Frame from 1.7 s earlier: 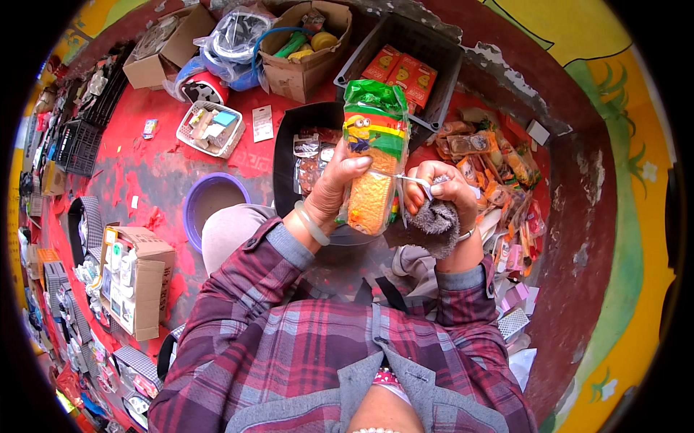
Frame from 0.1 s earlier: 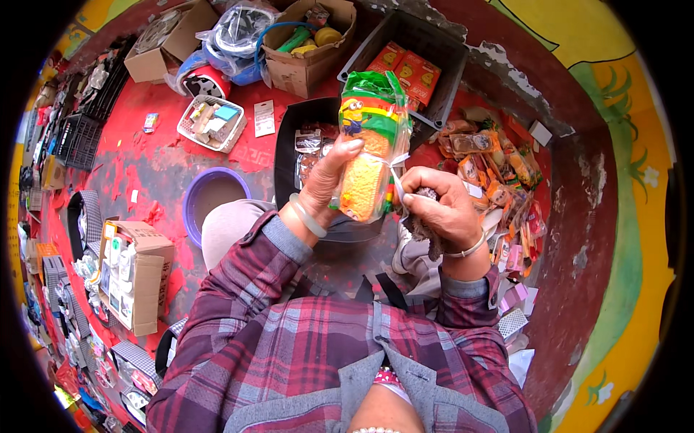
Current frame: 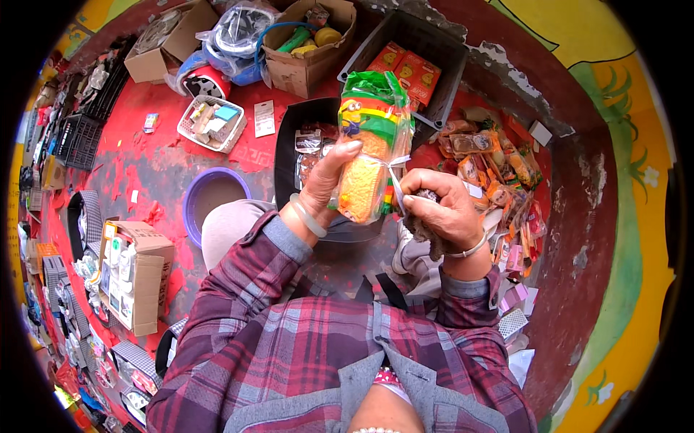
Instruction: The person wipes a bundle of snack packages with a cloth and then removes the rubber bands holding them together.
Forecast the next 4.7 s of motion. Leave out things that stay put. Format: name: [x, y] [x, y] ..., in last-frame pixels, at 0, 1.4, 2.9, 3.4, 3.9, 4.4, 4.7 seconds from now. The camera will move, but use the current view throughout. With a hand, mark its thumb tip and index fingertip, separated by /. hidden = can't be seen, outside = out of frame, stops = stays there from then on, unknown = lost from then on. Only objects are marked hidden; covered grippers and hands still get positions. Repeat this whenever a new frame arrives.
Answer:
bundle of green and yellow snack packages tied with a white band: [372, 148] [373, 146] [400, 163] [437, 158] [426, 158] [423, 178] [429, 206]
gray cloth: [423, 221] [419, 202] [414, 221] [444, 220] [435, 216] [435, 231] [432, 263]
left hand: [355, 142]/[382, 132] [385, 170]/[346, 108] [403, 191]/[381, 113] [410, 199]/[417, 154] [404, 201]/[406, 165] [402, 211]/[390, 195] [408, 236]/[401, 221]
right hand: [410, 200]/[403, 201] [392, 195]/[399, 182] [420, 183]/[401, 136] [473, 168]/[429, 138] [450, 159]/[420, 136] [444, 177]/[425, 144] [449, 208]/[428, 174]

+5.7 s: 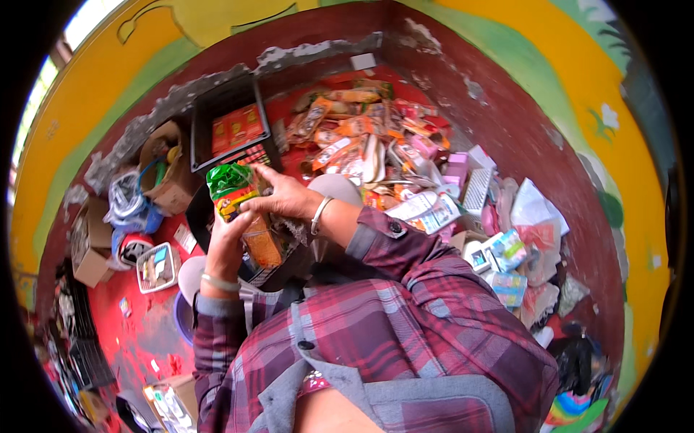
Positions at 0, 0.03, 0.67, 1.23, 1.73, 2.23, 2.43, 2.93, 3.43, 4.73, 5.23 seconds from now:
bundle of green and yellow snack packages tied with a white band: [243, 211] [240, 211] [208, 172] [215, 160] [237, 165] [247, 189] [254, 200] [266, 202] [255, 197] [237, 186] [234, 186]
gray cloth: [287, 225] [286, 226] [256, 157] [271, 179] hidden hidden hidden hidden hidden [268, 163] [267, 168]
left hand: [247, 212]/[243, 186] [242, 210]/[241, 187] [173, 182]/[193, 160] [178, 173]/[190, 155] [242, 191]/[207, 152] [258, 215]/[240, 174] [262, 214]/[256, 185] [249, 204]/[274, 201] [247, 197]/[269, 194] [209, 199]/[236, 184] [211, 199]/[235, 184]
right hand: [245, 208]/[251, 168] [242, 206]/[248, 165] [236, 136]/[229, 122] [248, 159]/[239, 159] [268, 166]/[248, 157] [263, 178]/[250, 177] [271, 182]/[253, 181] [264, 172]/[246, 148] [266, 180]/[242, 155] [252, 163]/[250, 151] [254, 154]/[251, 151]

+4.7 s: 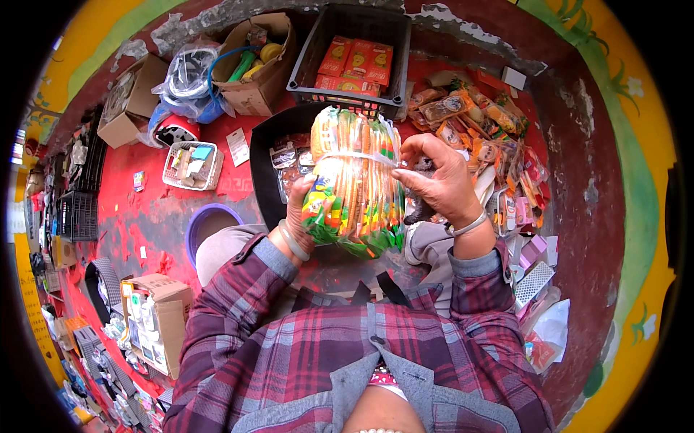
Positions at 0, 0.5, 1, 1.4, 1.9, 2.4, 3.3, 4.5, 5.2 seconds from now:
bundle of green and yellow snack packages tied with a white band: [356, 181] [353, 181] [375, 191] [374, 204] [374, 216] [368, 206] [374, 204] [369, 264] [366, 330]
gray cloth: [419, 189] [418, 203] [424, 201] [410, 205] [413, 209] [411, 213] [412, 209] [409, 250] [420, 341]
left hand: [306, 173]/[349, 164] [309, 175]/[347, 163] [344, 168]/[346, 147] [377, 194]/[375, 179] [379, 195]/[371, 187] [374, 192]/[374, 186] [373, 192]/[372, 184] [367, 234]/[361, 237] [373, 310]/[366, 311]
right hand: [397, 172]/[402, 153] [411, 168]/[409, 161] [413, 157]/[411, 155] [397, 161]/[396, 160] [399, 160]/[398, 159] [393, 164]/[388, 167] [398, 161]/[389, 163] [399, 193]/[387, 206] [412, 293]/[399, 304]

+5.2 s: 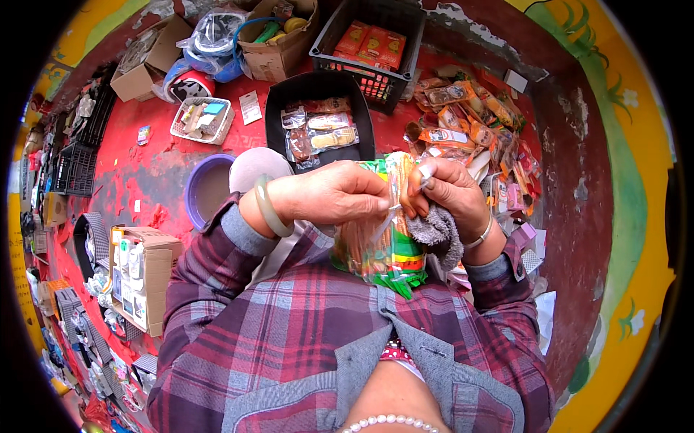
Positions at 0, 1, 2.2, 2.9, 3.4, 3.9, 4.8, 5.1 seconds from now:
bundle of green and yellow snack packages tied with a white band: [382, 225] [406, 197] [424, 201] [426, 206] [420, 213] [421, 214] [426, 211] [428, 215]
gray cloth: [436, 232] [461, 219] [467, 221] [464, 218] [469, 241] [470, 224] [472, 224] [476, 238]
left hand: [389, 205]/[380, 216] [416, 182]/[398, 196] [427, 198]/[417, 195] [439, 211]/[450, 165] [435, 224]/[446, 172] [420, 238]/[452, 183] [431, 220]/[448, 183] [440, 223]/[441, 189]
right hand: [429, 176]/[415, 193] [475, 171]/[463, 181] [467, 177]/[458, 185] [453, 182]/[463, 165] [461, 217]/[470, 203] [456, 199]/[460, 191] [469, 183]/[469, 180] [470, 196]/[472, 184]

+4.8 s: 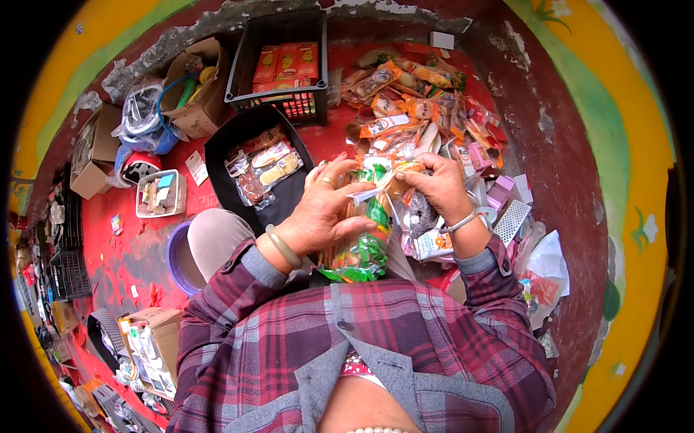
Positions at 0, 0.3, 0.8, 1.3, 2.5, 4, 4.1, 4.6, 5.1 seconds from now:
bundle of green and yellow snack packages tied with a white band: [363, 221] [363, 225] [374, 238] [366, 220] [365, 220] [368, 220] [369, 220] [376, 220] [382, 216]
gray cloth: [419, 214] [425, 228] [447, 262] [429, 229] [391, 256] [405, 257] [408, 259] [416, 228] [418, 214]
left hand: [371, 229]/[374, 185] [377, 230]/[367, 195] [384, 255]/[369, 235] [375, 243]/[381, 232] [372, 256]/[353, 172] [376, 234]/[365, 172] [377, 234]/[366, 174] [380, 237]/[373, 211] [361, 230]/[353, 195]
right hand: [400, 175]/[401, 170] [401, 189]/[402, 174] [422, 224]/[427, 212] [413, 194]/[416, 188] [385, 220]/[385, 210] [387, 231]/[387, 229] [390, 240]/[389, 237] [405, 181]/[398, 172] [422, 177]/[415, 165]

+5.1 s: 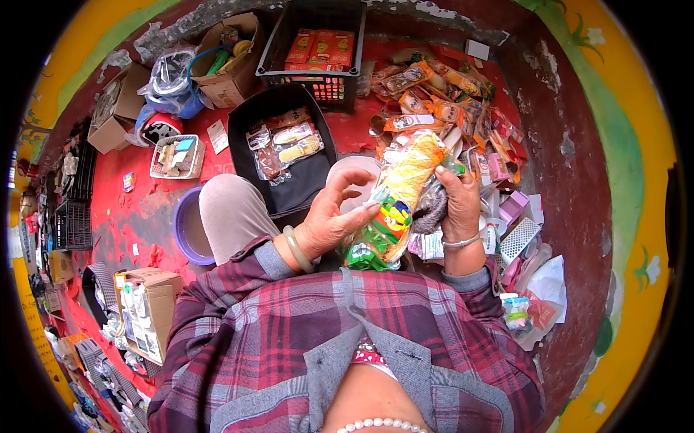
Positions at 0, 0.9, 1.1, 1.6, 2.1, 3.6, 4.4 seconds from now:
bundle of green and yellow snack packages tied with a white band: [396, 201] [413, 219] [412, 219] [409, 221] [418, 223] [438, 226] [440, 224]
gray cloth: [430, 206] [448, 236] [446, 235] [435, 236] [443, 239] [447, 257] [461, 253]
left hand: [374, 210]/[370, 176] [403, 233]/[389, 223] [404, 242]/[391, 223] [407, 235]/[389, 216] [412, 240]/[399, 213] [411, 253]/[436, 201] [419, 250]/[431, 201]
right hand: [440, 170]/[435, 157] [466, 192]/[459, 186] [461, 189]/[455, 184] [439, 201]/[450, 184] [459, 196]/[447, 182] [480, 216]/[476, 207] [481, 209]/[484, 195]

